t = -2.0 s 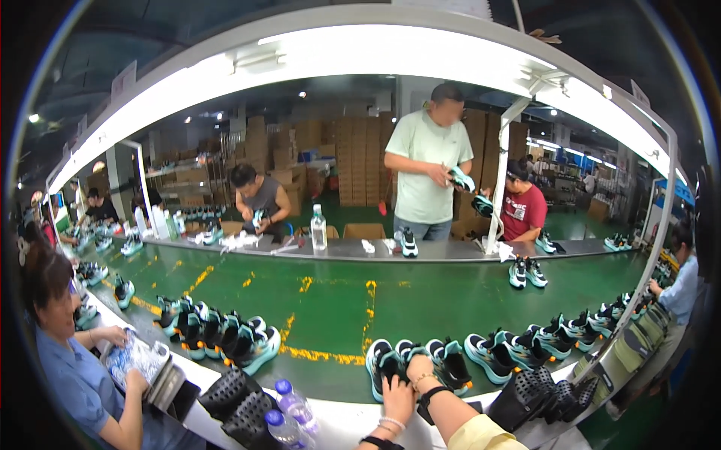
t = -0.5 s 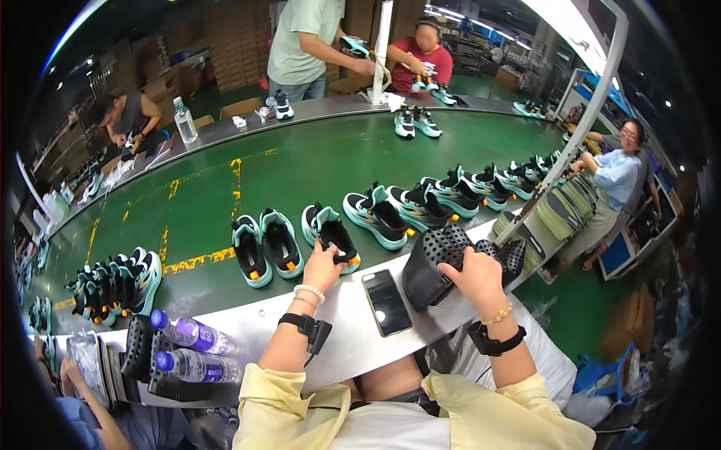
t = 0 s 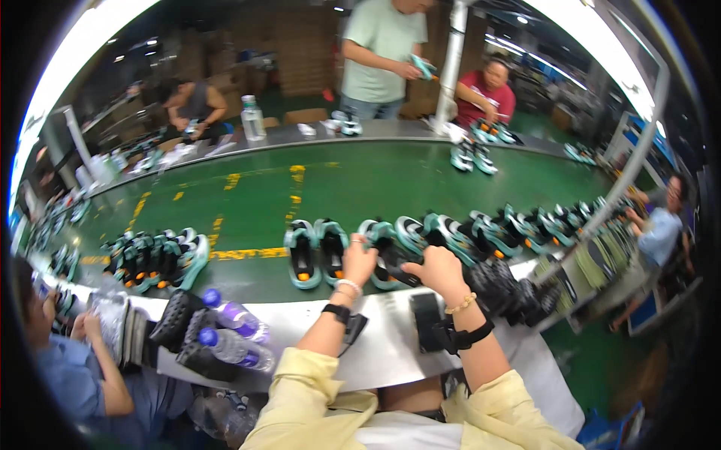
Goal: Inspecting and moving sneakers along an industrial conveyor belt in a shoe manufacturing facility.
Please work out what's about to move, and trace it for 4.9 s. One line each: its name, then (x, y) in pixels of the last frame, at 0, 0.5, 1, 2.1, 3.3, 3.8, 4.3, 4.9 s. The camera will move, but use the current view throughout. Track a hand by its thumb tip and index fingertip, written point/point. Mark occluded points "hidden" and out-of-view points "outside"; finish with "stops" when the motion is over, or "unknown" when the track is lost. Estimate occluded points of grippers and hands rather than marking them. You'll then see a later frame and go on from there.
black and teal sneaker: (381, 254) (382, 253) (384, 253) (378, 248) (361, 255) (358, 253) (359, 245) (355, 247)
black and teal sneaker: (419, 241) (419, 241) (419, 241) (419, 241) (399, 254) (389, 251) (387, 244) (383, 247)
black perforated shoe insert: hidden (493, 294) (493, 294) hidden (490, 254) hidden hidden hidden
left hand: (372, 249)/(364, 238) (383, 233)/(376, 237) (390, 238)/(382, 233) (371, 234)/(369, 226) (409, 280)/(399, 262) (393, 285)/(383, 270) (385, 282)/(380, 269) (387, 284)/(378, 273)
right hand: (405, 268)/(428, 265) (382, 249)/(387, 253) (384, 246)/(390, 247) (531, 295)/(536, 283) (494, 270)/(505, 245) (387, 245)/(389, 246) (381, 247)/(384, 248) (383, 251)/(383, 255)

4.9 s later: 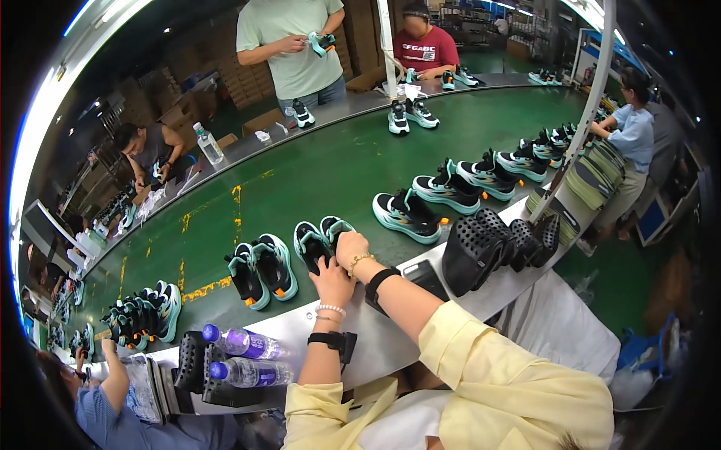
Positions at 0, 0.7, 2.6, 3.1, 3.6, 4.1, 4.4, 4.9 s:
black and teal sneaker: (312, 247) (304, 253) (287, 262) stops
black and teal sneaker: (339, 238) (333, 242) (317, 250) stops
black and teal sneaker: (409, 217) (409, 217) (382, 229) (380, 228) (385, 225) (388, 219) (382, 224) (384, 224)
black and teal sneaker: (447, 190) (447, 190) (447, 190) (447, 190) (447, 190) (442, 197) (428, 198) (407, 228)
black perforated shoe insert: (470, 252) (470, 252) (386, 225) hidden hidden hidden hidden hidden
left hand: (356, 273)/(344, 264) (351, 278)/(339, 267) (373, 208)/(366, 215) (377, 212)/(374, 215) (397, 226)/(376, 207) (381, 209)/(379, 205) (376, 216)/(369, 211) (381, 221)/(367, 210)
right hand: (343, 242)/(345, 245) (334, 244)/(335, 245) (381, 223)/(393, 215) (377, 218)/(383, 222) (397, 254)/(401, 246) (446, 189)/(451, 172) (411, 198)/(418, 190) (422, 199)/(420, 194)

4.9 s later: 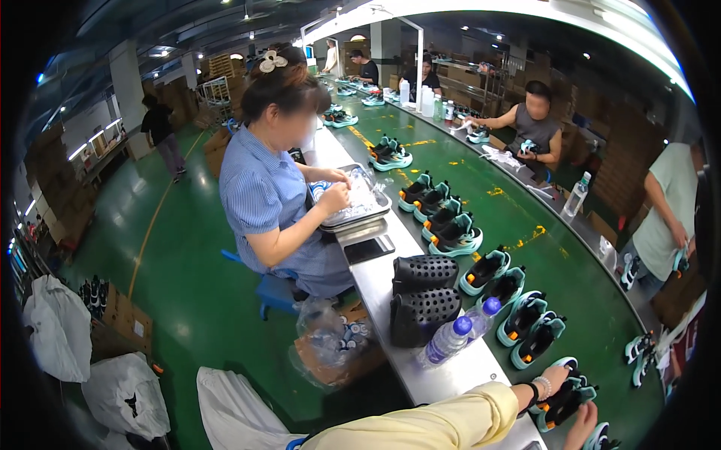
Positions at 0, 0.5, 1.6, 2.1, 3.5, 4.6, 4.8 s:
black and teal sneaker: (554, 386) (556, 386) (572, 375) (562, 372) (551, 366) (561, 373) (561, 373)
black and teal sneaker: (569, 405) (575, 400) (574, 392) (569, 392) (567, 383) (560, 382) (560, 382)
left hand: (557, 382)/(565, 367) (557, 421)/(561, 406) (548, 409)/(549, 396) (545, 415)/(548, 402) (550, 401)/(555, 391) (510, 421)/(521, 413) (508, 419)/(522, 413)

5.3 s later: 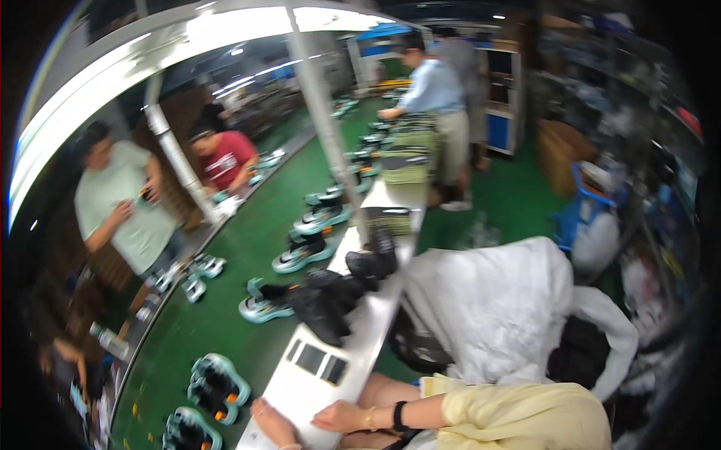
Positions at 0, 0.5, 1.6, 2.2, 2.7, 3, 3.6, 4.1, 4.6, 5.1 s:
black and teal sneaker: (270, 301) (270, 301) (258, 309) (279, 279) (279, 287) (247, 345) (242, 362) (239, 367) (254, 362) (235, 370)
black and teal sneaker: (302, 253) (302, 253) (302, 253) (302, 253) (299, 268) (261, 324) (252, 347) stops
black perforated shoe insert: (320, 315) (320, 315) (320, 315) (320, 315) (320, 315) (320, 315) (320, 315) (329, 297) (323, 292) (249, 367)
left hand: (273, 405)/(264, 398) (266, 323)/(255, 311) (283, 292)/(281, 289) (292, 270)/(290, 238) (316, 281)/(301, 277) (278, 328)/(261, 332) (265, 359)/(248, 359) (252, 364)/(242, 368) (241, 365)/(231, 363) (227, 353)/(232, 353)
right hand: (316, 423)/(326, 421) (320, 422)/(316, 418) (314, 391)/(317, 392) (340, 435)/(345, 433) (353, 427)/(355, 421) (338, 418)/(343, 416) (324, 285)/(333, 271) (328, 286)/(342, 270) (317, 285)/(340, 269) (240, 363)/(246, 347)

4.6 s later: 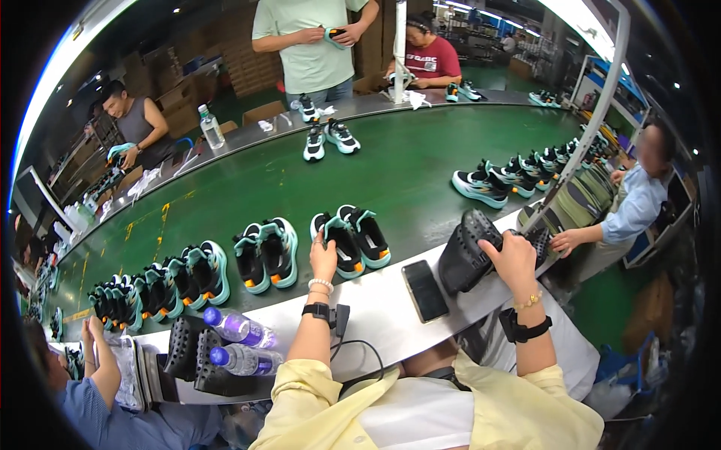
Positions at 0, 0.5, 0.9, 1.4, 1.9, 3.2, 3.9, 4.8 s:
black and teal sneaker: (338, 244) (324, 238) (320, 234) (321, 236) (326, 251) (315, 253) (308, 257) (299, 257)
black and teal sneaker: (366, 236) (366, 236) (366, 236) (366, 236) (366, 236) (353, 242) (341, 242) (336, 240)
black perforated shoe insert: (470, 247) (338, 248) hidden hidden hidden hidden hidden hidden
black perforated shoe insert: hidden (468, 253) (468, 253) (468, 253) (468, 253) (479, 251) (405, 240) hidden
left hand: (330, 241)/(320, 231) (328, 222)/(329, 224) (313, 224)/(317, 233) (329, 240)/(318, 242) (339, 242)/(325, 226) (343, 231)/(329, 218) (351, 250)/(346, 242) (346, 269)/(337, 262)
right hand: (480, 242)/(503, 245) (340, 243)/(356, 233) (321, 239)/(324, 244) (321, 257)/(324, 255) (530, 221)/(532, 211) (507, 249)/(517, 229) (419, 252)/(425, 232) (336, 237)/(337, 237)

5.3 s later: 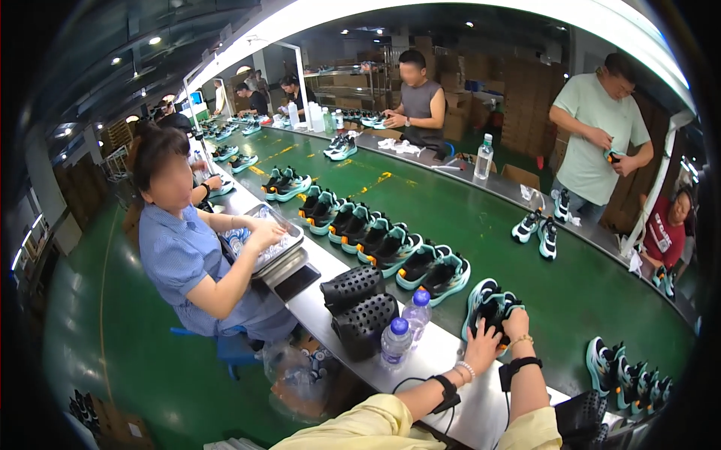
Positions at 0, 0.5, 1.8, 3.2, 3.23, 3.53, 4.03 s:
left hand: (498, 347)/(497, 334) (512, 355)/(516, 342) (498, 366)/(499, 366) (507, 375)/(508, 373) stops
right hand: (505, 321)/(509, 318) (504, 369)/(497, 372) (497, 388)/(491, 391) (502, 391)/(495, 394) stops

